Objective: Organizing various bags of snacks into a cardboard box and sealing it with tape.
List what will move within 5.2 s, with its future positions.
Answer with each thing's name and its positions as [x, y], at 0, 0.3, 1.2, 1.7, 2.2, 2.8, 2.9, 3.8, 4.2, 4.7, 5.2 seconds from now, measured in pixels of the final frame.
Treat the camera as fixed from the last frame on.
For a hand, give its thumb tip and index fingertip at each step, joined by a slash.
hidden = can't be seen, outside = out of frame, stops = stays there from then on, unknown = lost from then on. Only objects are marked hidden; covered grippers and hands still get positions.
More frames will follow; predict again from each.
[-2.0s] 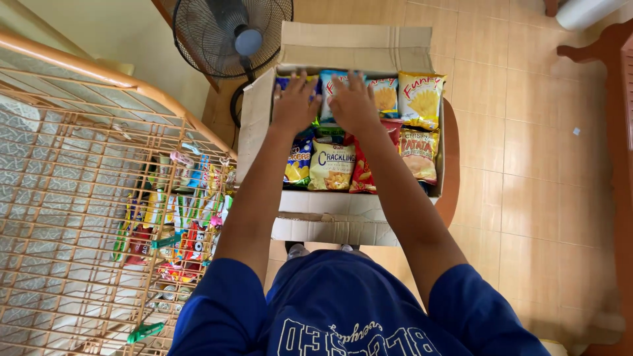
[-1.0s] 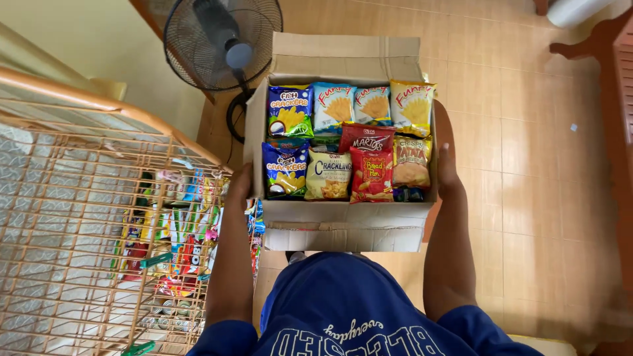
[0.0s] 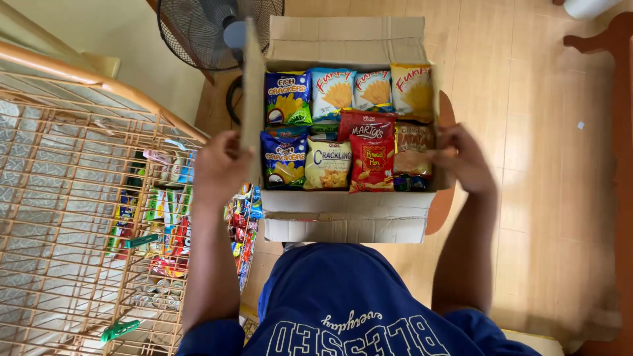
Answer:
cardboard box: [346, 131] [354, 131] [348, 125] [345, 122] [341, 118] [342, 124] [341, 127] [354, 133] [357, 132] [356, 139] [364, 137]
left hand: [251, 149]/[240, 136] [316, 140]/[308, 117] [332, 145]/[319, 118] [345, 154]/[317, 113] [346, 148]/[316, 116] [347, 152]/[316, 115] [346, 152]/[313, 113] [349, 104]/[323, 105] [338, 193]/[329, 150] [330, 186]/[332, 144] [371, 166]/[358, 130]
right hand: [433, 156]/[443, 144] [377, 150]/[393, 124] [363, 146]/[382, 119] [363, 140]/[377, 122] [350, 148]/[367, 122] [318, 232]/[333, 188] [341, 216]/[337, 189] [356, 148]/[384, 135] [370, 144]/[401, 133] [382, 127]/[390, 131] [372, 137]/[393, 114]

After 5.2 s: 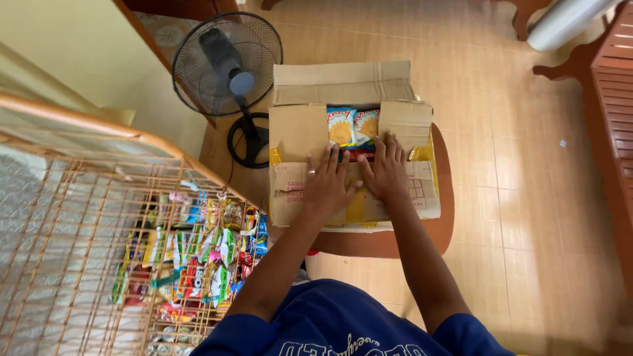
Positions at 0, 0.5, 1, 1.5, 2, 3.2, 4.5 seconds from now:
cardboard box: [352, 156] [344, 153] [346, 155] [344, 157] [356, 164] [351, 174] [353, 170]
left hand: [361, 183]/[347, 151] [364, 177]/[355, 146] [366, 179]/[357, 152] [362, 186]/[357, 157] [369, 188]/[357, 160] [331, 162]/[318, 150] [355, 161]/[346, 138]
right hand: [361, 157]/[379, 136] [367, 152]/[376, 137] [354, 78]/[361, 71] [348, 74]/[363, 74] [347, 149]/[347, 130] [392, 141]/[430, 129] [344, 102]/[359, 107]

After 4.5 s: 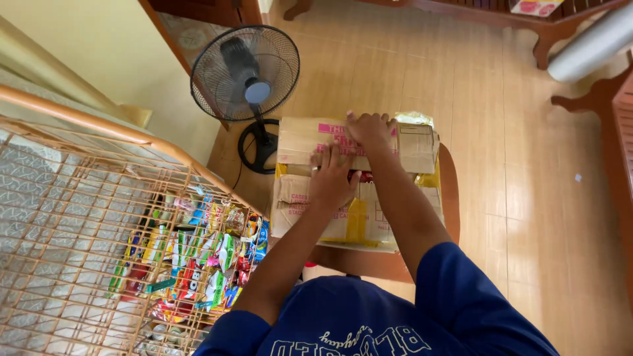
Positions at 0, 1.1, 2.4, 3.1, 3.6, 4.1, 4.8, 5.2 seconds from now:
yellow packing tape strip: hidden [418, 102] [408, 178] [360, 196] [361, 191] [367, 189] [368, 185] [385, 173]
left hand: [359, 173]/[351, 149] [361, 174]/[356, 149] [368, 174]/[362, 147] [366, 167]/[353, 141] [353, 181]/[352, 176] [357, 208]/[351, 185] [340, 207]/[332, 202] [360, 177]/[365, 171]
right hand: [350, 110]/[365, 115] [375, 124]/[383, 106] [405, 173]/[408, 161] [356, 210]/[366, 188] [363, 208]/[370, 201] [375, 204]/[383, 201] [397, 181]/[383, 189] [401, 183]/[388, 184]

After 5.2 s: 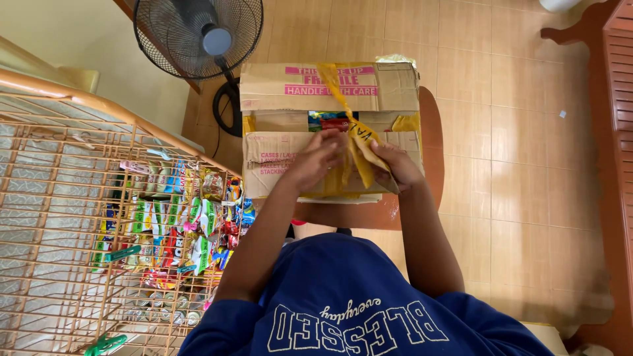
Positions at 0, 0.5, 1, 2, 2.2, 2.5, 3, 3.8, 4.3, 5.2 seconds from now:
yellow packing tape strip: [358, 133] [337, 140] [325, 135] [346, 138] [351, 147] [326, 146] [334, 147] [349, 141] [344, 142] [355, 126]
left hand: [332, 139]/[338, 133] [314, 141]/[316, 142] [313, 144]/[300, 136] [346, 175]/[349, 180] [342, 191]/[347, 196] [293, 127]/[322, 138] [329, 150]/[334, 144] [338, 162]/[344, 152] [338, 160]/[342, 147] [335, 159]/[337, 151]
right hand: [373, 142]/[361, 145] [372, 140]/[362, 147] [340, 168]/[346, 133] [341, 152]/[340, 141] [341, 158]/[339, 144] [328, 175]/[325, 155] [343, 171]/[352, 168] [368, 152]/[383, 138] [354, 166]/[354, 155] [404, 103]/[403, 109]

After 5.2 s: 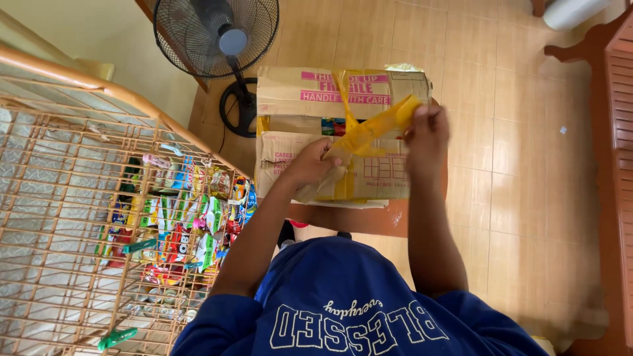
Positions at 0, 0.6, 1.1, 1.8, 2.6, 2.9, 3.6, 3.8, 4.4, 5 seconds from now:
yellow packing tape strip: [365, 131] [366, 109] [343, 135] [339, 142] [339, 151] [337, 152] [341, 154] [342, 150] [343, 148] [333, 156]
left hand: [341, 162]/[344, 155] [358, 158]/[346, 139] [352, 131]/[344, 127] [333, 141]/[331, 144] [314, 154]/[299, 154] [293, 155]/[269, 156] [284, 162]/[262, 141] [295, 159]/[306, 156] [338, 200]/[335, 174] [341, 204]/[339, 200]
right hand: [416, 111]/[415, 117] [418, 88]/[408, 92] [315, 174]/[317, 169] [373, 147]/[395, 115] [368, 156]/[381, 156] [371, 150]/[384, 158] [364, 157]/[387, 158] [362, 157]/[384, 156] [362, 156]/[383, 145] [345, 175]/[332, 163]

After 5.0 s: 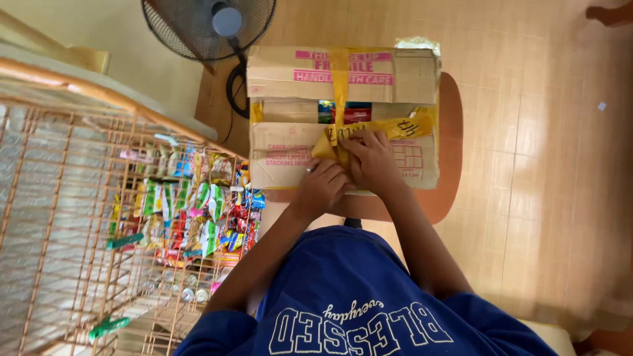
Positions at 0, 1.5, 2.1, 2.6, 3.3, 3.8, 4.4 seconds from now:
left hand: [348, 184]/[346, 180] [335, 168]/[314, 140] [341, 171]/[342, 153] [338, 158]/[334, 156] [339, 153]/[334, 149] [341, 154]/[337, 151] [343, 157]/[342, 152]
right hand: [354, 154]/[342, 141] [347, 177]/[345, 177] [349, 161]/[350, 158] [349, 151]/[352, 153] [347, 151]/[352, 152] [351, 146]/[348, 149] [352, 151]/[347, 134]

